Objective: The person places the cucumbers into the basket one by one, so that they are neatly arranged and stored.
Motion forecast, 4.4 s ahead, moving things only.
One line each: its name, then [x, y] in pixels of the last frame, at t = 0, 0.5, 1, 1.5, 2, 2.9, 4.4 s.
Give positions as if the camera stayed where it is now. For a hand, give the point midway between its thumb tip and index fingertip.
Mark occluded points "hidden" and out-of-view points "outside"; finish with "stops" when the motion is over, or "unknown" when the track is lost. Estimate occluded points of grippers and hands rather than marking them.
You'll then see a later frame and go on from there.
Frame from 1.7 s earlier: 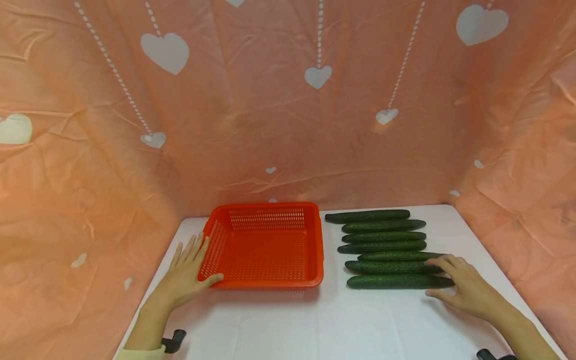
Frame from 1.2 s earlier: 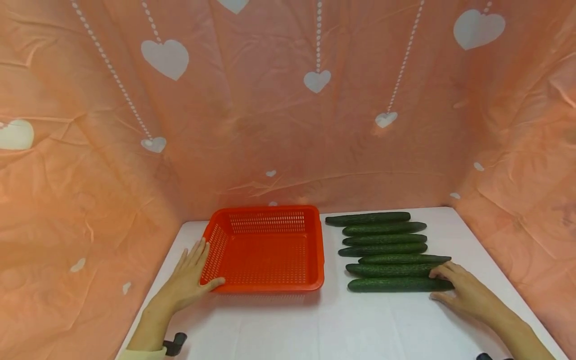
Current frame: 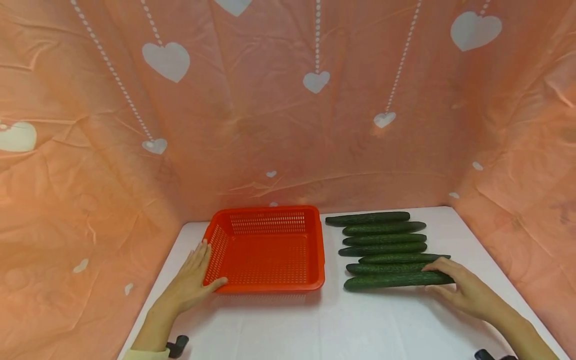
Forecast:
dark green cucumber: [399, 280] [387, 264] [355, 250] [317, 248] [281, 253] [260, 263] [268, 281]
right hand: [421, 282] [410, 267] [377, 254] [336, 250] [301, 252] [274, 261] [314, 250]

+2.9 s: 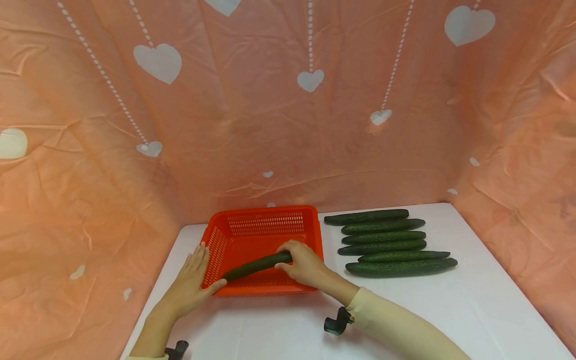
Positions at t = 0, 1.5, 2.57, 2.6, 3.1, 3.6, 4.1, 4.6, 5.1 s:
dark green cucumber: [259, 264] [267, 282] stops
right hand: [272, 262] [313, 250] [396, 261] [398, 262] [417, 268] [422, 271] [425, 268] [426, 271] [423, 264]

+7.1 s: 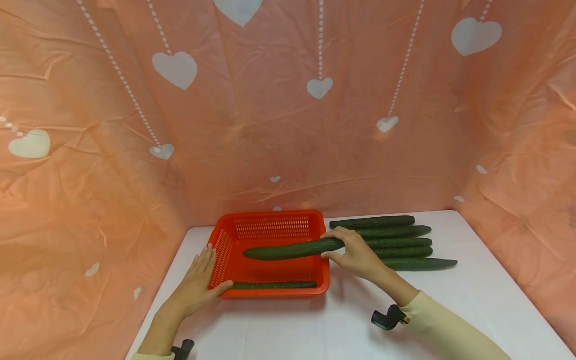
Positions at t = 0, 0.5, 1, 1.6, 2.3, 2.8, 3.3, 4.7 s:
dark green cucumber: [294, 250] [275, 258] [267, 265] [265, 265] [271, 275] stops
right hand: [318, 248] [296, 256] [285, 262] [280, 262] [283, 260] [303, 250] [337, 252] [418, 264]

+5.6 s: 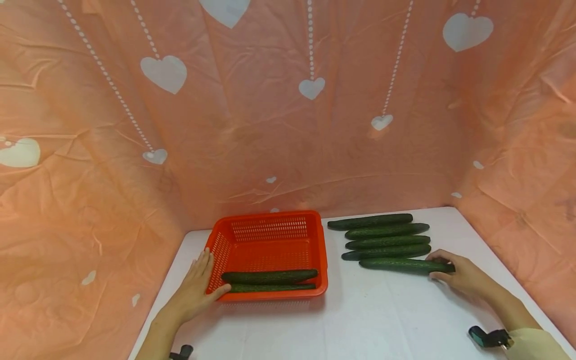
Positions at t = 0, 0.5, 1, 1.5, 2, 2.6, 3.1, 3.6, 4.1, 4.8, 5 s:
dark green cucumber: [407, 265] [399, 260] [379, 245] [346, 238] [315, 237] [287, 247] [272, 252] [268, 256] [269, 261] [270, 266] [270, 266]
right hand: [424, 271] [416, 262] [397, 249] [362, 240] [330, 239] [302, 246] [286, 250] [279, 254] [277, 259] [295, 239] [305, 236]

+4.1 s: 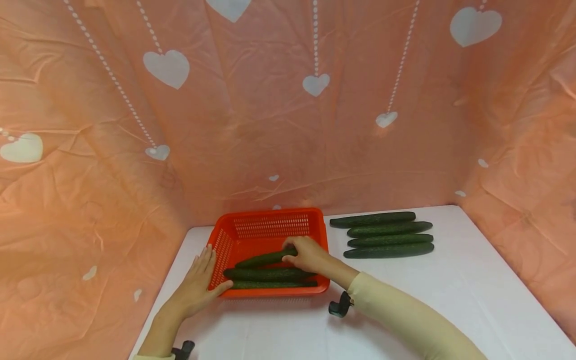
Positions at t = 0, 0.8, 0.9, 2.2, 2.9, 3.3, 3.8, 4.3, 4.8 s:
right hand: [278, 257] [297, 237] [307, 235] [394, 248] [412, 250] [413, 253] [414, 257] [413, 249] [412, 241]

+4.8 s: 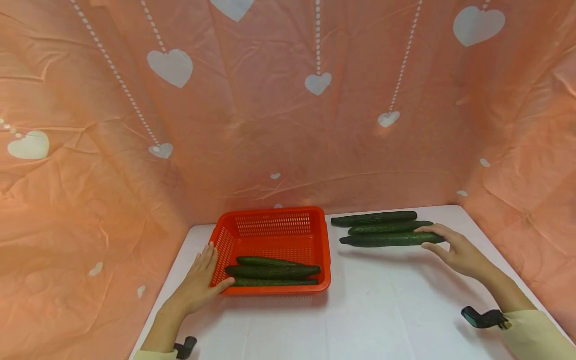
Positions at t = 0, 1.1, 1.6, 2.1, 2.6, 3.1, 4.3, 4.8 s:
dark green cucumber: [392, 239] [332, 230] [310, 230] [291, 234] [277, 238] [272, 241] [277, 253] [277, 253]
right hand: [413, 240] [351, 229] [329, 227] [308, 229] [291, 233] [284, 236] [305, 226] [342, 226]

